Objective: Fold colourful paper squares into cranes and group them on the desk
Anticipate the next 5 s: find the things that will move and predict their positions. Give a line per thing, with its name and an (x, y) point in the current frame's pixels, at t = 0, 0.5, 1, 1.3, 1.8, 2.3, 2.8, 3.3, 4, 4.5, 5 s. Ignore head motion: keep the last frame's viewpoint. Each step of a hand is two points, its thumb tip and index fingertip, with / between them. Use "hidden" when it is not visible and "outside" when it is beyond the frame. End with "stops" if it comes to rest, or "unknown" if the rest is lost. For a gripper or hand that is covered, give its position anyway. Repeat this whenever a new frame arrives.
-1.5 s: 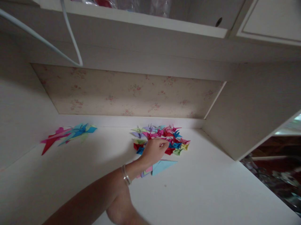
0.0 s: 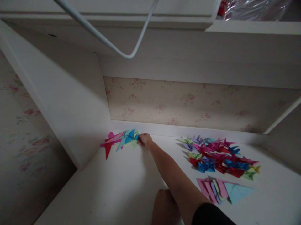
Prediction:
blue paper crane: (137, 138) (136, 138) (147, 143) (186, 165) (197, 194) (190, 190) (191, 191) (191, 192) (193, 189) (193, 189) (194, 192)
left hand: (181, 196)/(185, 205) (183, 199)/(184, 200) (182, 199)/(185, 209) (189, 203)/(185, 213) (191, 201)/(189, 202) (181, 191)/(180, 194) (178, 189)/(178, 188) (179, 189)/(179, 195) (182, 189)/(177, 185) (179, 185)/(175, 184) (180, 188)/(179, 190)

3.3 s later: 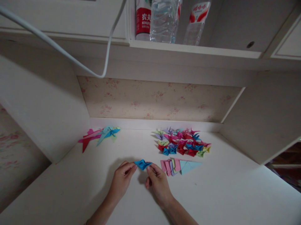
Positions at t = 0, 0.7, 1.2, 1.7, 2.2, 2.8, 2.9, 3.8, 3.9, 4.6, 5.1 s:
blue paper crane: (142, 164) (143, 162) (143, 162) (143, 164) (144, 164) (144, 164) (144, 164) (161, 155) (182, 147) (201, 153) (211, 156)
left hand: (137, 165)/(138, 170) (137, 164)/(139, 164) (137, 163)/(138, 164) (137, 164)/(140, 168) (138, 165)/(140, 169) (139, 166)/(141, 166) (139, 166)/(140, 166) (142, 169)/(142, 168) (143, 170)/(143, 170) (143, 169)/(144, 172) (141, 167)/(142, 171)
right hand: (147, 166)/(144, 168) (150, 164)/(144, 167) (150, 163)/(145, 165) (149, 165)/(144, 168) (149, 165)/(144, 166) (149, 164)/(145, 164) (150, 164)/(146, 164) (170, 154)/(164, 156) (191, 147)/(185, 150) unknown

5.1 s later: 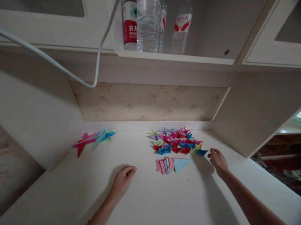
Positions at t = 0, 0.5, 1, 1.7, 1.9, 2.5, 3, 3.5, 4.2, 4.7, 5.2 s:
blue paper crane: (107, 136) (107, 136) (110, 133) (115, 136) (121, 145) (141, 177) (142, 173) (145, 165) (141, 169) stops
left hand: (136, 168)/(137, 171) (124, 159)/(125, 160) (110, 138)/(111, 136) (113, 138)/(115, 135) (121, 146)/(120, 144) (141, 175)/(140, 170) (135, 169)/(135, 166) (144, 176)/(145, 171) (140, 173)/(141, 174) stops

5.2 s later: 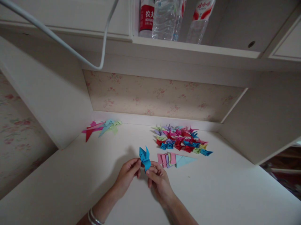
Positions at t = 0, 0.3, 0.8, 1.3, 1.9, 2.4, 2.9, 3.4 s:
left hand: (142, 161)/(144, 164) (141, 160)/(143, 164) (139, 159)/(141, 166) (139, 160)/(140, 163) (141, 159)/(142, 167) (143, 163)/(144, 170) (145, 165)/(145, 172) (143, 164)/(143, 170)
right hand: (147, 171)/(146, 164) (147, 171)/(146, 165) (148, 172)/(148, 166) (150, 172)/(149, 164) (149, 168)/(146, 166) (152, 168)/(149, 166) (151, 169)/(150, 166) (161, 162)/(157, 160)

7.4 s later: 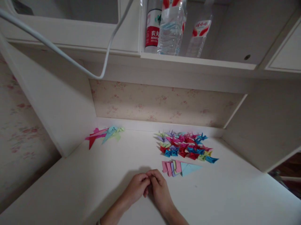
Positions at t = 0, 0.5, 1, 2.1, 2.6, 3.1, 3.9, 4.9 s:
light blue folded paper triangle: (109, 134) (109, 134) (109, 134) (111, 134) (110, 134) (152, 151) (162, 161) (148, 171)
left hand: (150, 180)/(151, 187) (149, 181)/(151, 188) (149, 181)/(150, 188) (108, 143)/(106, 145) (111, 142)/(110, 142) (147, 169)/(145, 172) (149, 177)/(147, 181) (139, 167)/(141, 165)

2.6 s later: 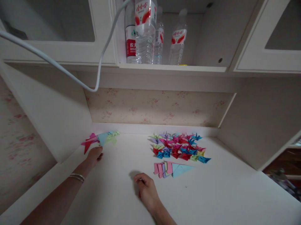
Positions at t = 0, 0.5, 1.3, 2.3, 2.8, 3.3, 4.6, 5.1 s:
light blue folded paper triangle: (103, 138) (137, 153) (146, 162) (133, 172) (135, 172) (137, 172) (170, 163) (182, 167)
left hand: (105, 146)/(104, 146) (134, 171)/(134, 174) (137, 178)/(136, 183) (128, 169)/(131, 167) (127, 167)/(129, 167) (131, 170)/(131, 169) (164, 161)/(165, 163) (177, 165)/(179, 165)
right hand: (138, 181)/(134, 181) (146, 169)/(144, 166) (150, 165)/(149, 165) (141, 173)/(140, 170) (144, 171)/(152, 177) (144, 170)/(152, 178) (132, 194)/(133, 199) unknown

